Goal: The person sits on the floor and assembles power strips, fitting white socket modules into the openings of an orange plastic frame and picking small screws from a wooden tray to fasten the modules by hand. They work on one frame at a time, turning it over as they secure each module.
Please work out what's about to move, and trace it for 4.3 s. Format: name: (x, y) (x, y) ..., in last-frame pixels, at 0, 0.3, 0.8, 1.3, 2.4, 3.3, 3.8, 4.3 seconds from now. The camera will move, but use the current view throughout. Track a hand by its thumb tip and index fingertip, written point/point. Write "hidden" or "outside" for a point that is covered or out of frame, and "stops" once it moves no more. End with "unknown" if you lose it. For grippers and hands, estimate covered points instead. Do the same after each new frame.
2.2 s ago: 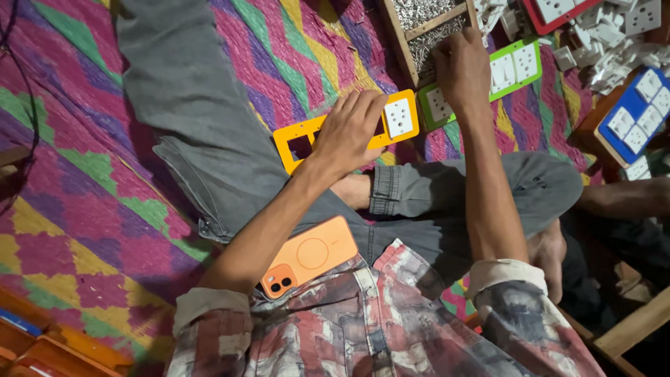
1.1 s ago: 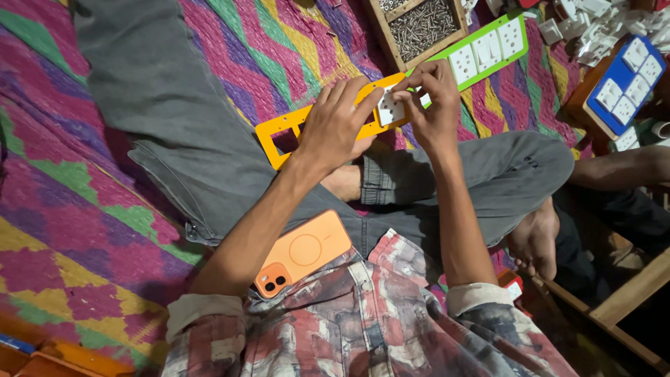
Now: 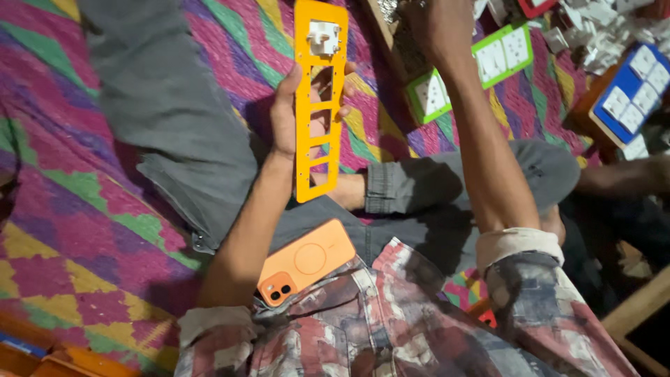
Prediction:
orange plastic power strip frame: (319, 99) (313, 97) (325, 104) (329, 109) stops
left hand: (292, 64)/(341, 57) (274, 62)/(330, 43) (295, 63)/(346, 50) (306, 69)/(351, 62) (301, 68)/(350, 63) stops
right hand: (412, 9)/outside (415, 4)/outside (402, 31)/(406, 29) (363, 61)/(365, 49) (358, 72)/(367, 46) (363, 76)/(369, 55) (363, 74)/(368, 48) (360, 73)/(365, 59)

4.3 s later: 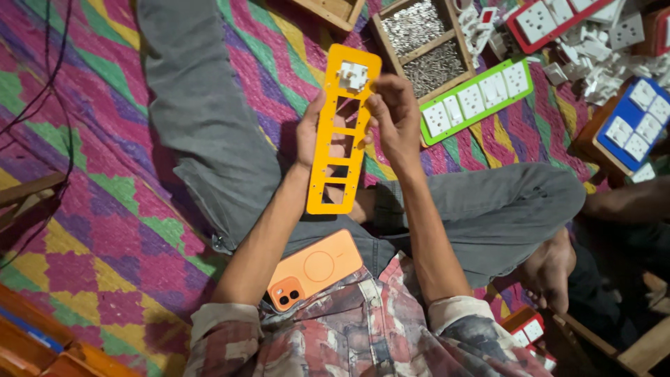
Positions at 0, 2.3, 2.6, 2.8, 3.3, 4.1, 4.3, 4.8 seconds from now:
orange plastic power strip frame: (343, 129) (375, 103) (374, 96) (369, 97) (372, 95) (383, 81) (390, 85) (388, 102)
white switch module: hidden hidden hidden (479, 2) (454, 64) (369, 99) (368, 103) (360, 112)
left hand: (318, 93)/(362, 89) (313, 83)/(337, 82) (308, 84)/(328, 79) (303, 87)/(320, 79) (306, 86)/(326, 80) (365, 118)/(352, 109) (361, 108)/(348, 109) (366, 115)/(347, 111)

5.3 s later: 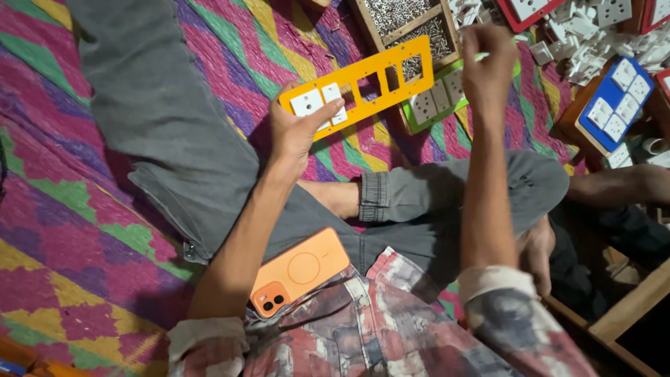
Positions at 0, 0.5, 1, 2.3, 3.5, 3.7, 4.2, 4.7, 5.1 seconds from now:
orange plastic power strip frame: (357, 88) (355, 82) (361, 90) (362, 98) (365, 106) (368, 107) (369, 110) (367, 90) (408, 83)
white switch module: (334, 103) (333, 97) (336, 101) (341, 107) (346, 107) (347, 108) (349, 112) (335, 99) (355, 95)
left hand: (339, 105)/(321, 92) (339, 100)/(317, 93) (343, 103)/(322, 94) (347, 109)/(320, 103) (351, 116)/(324, 104) (352, 117)/(324, 104) (355, 119)/(327, 107) (339, 92)/(307, 77) (377, 126)/(348, 66)
right hand: (462, 30)/(464, 26) (431, 48)/(427, 38) (454, 24)/(453, 17) (346, 102)/(345, 92) (353, 108)/(354, 88) (355, 108)/(356, 88) (351, 105)/(358, 93) (426, 56)/(419, 60) (484, 50)/(472, 55)

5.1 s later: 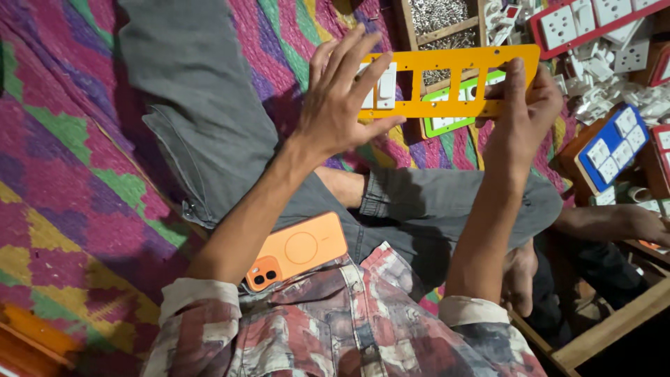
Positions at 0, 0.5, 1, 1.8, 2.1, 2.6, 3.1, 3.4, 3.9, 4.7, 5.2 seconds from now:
orange plastic power strip frame: (440, 83) (436, 35) (327, 7) (349, 18) (355, 19) (360, 19) (364, 26) (360, 30) (359, 32) stops
white switch module: (386, 85) (370, 69) (329, 42) (345, 53) (349, 56) (354, 58) (355, 64) (354, 64) stops
left hand: (400, 121)/(387, 53) (389, 98)/(362, 57) (310, 37)/(329, 39) (315, 35)/(368, 49) (320, 38)/(368, 49) (324, 38)/(373, 47) (325, 44)/(367, 54) (322, 45)/(357, 47) (324, 46)/(355, 47) (323, 47)/(352, 46) (317, 46)/(350, 48)
right hand: (519, 65)/(505, 69) (568, 33)/(524, 20) (421, 9)/(423, 5) (431, 12)/(428, 9) (432, 11)/(435, 9) (451, 12)/(451, 13) (394, 74)/(401, 59) (375, 76)/(378, 66) (371, 75)/(374, 64) (370, 75)/(375, 66) (364, 81)/(373, 61)

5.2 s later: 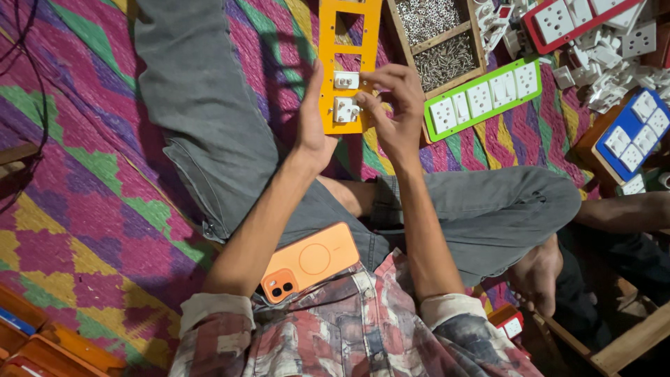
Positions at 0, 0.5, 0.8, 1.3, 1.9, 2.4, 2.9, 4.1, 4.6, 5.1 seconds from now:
orange plastic power strip frame: (348, 50) (347, 53) (352, 52) (361, 56) (358, 56) (357, 58) (360, 59) (352, 56) stops
left hand: (313, 69)/(346, 66) (312, 69)/(346, 63) (318, 70)/(349, 63) (333, 75)/(355, 84) (328, 75)/(357, 81) (329, 75)/(357, 83) (330, 76)/(360, 87) (321, 77)/(348, 69) stops
right hand: (361, 95)/(367, 76) (363, 97)/(372, 87) (364, 94)/(372, 84) (367, 90)/(373, 87) (370, 92)/(373, 87) (368, 92)/(373, 88) (371, 96)/(373, 86) (372, 96)/(371, 82) (368, 95)/(385, 95) (369, 102)/(376, 93)

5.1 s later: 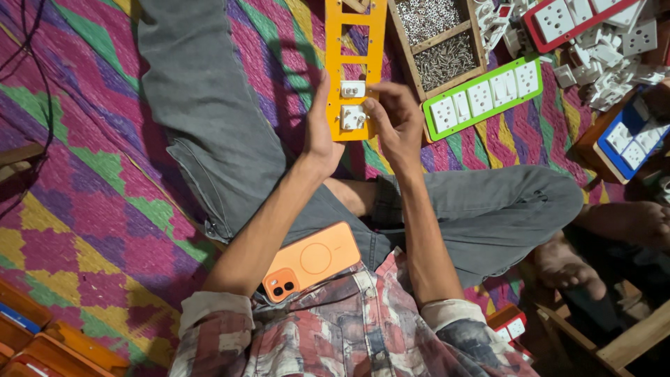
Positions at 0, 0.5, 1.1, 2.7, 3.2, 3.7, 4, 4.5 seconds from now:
orange plastic power strip frame: (354, 60) (354, 59) (371, 59) (364, 109) (366, 95) (363, 84) (369, 89) (343, 75)
white switch module: (353, 89) (353, 88) (363, 88) (359, 120) (356, 119) (355, 108) (363, 114) (346, 95)
left hand: (321, 77)/(351, 70) (321, 77)/(350, 69) (349, 92)/(359, 81) unknown
right hand: (369, 102)/(377, 92) (371, 106)/(380, 85) (389, 106)/(389, 86) (349, 118)/(358, 112) (345, 115)/(356, 111) (354, 119)/(356, 95) (359, 126)/(368, 89) (430, 59)/(441, 58)

